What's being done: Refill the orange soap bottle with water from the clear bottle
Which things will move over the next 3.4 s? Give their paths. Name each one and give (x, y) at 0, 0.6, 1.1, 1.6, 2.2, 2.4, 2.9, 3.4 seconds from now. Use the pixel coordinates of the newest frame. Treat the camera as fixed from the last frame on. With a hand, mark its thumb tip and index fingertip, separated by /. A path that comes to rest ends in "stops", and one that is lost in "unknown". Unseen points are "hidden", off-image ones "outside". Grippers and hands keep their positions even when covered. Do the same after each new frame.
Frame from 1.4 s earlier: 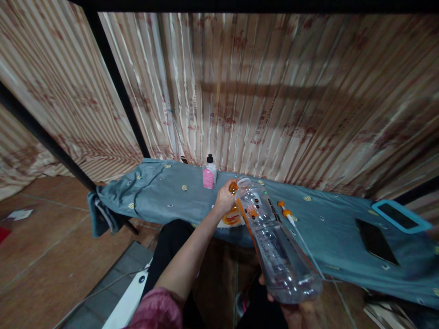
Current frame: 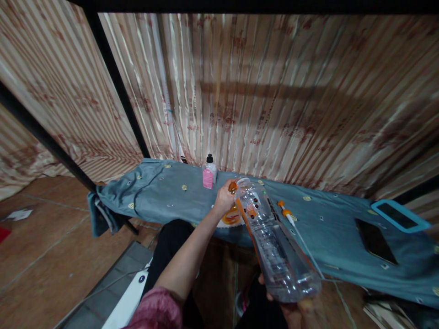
right hand: (284, 283)/(284, 260) (288, 287)/(286, 256) (287, 287)/(286, 256) (285, 285)/(285, 255) (292, 292)/(286, 255) (287, 288)/(285, 256) (286, 288)/(285, 258) (285, 285)/(284, 259)

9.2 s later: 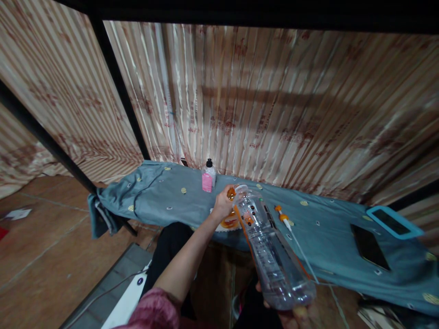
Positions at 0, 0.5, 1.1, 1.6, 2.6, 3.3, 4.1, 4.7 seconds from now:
right hand: (290, 299)/(286, 267) (285, 292)/(286, 269) (287, 295)/(285, 272) (288, 295)/(286, 273) (289, 291)/(280, 264) (290, 297)/(280, 271) (286, 290)/(279, 275) (290, 295)/(279, 272)

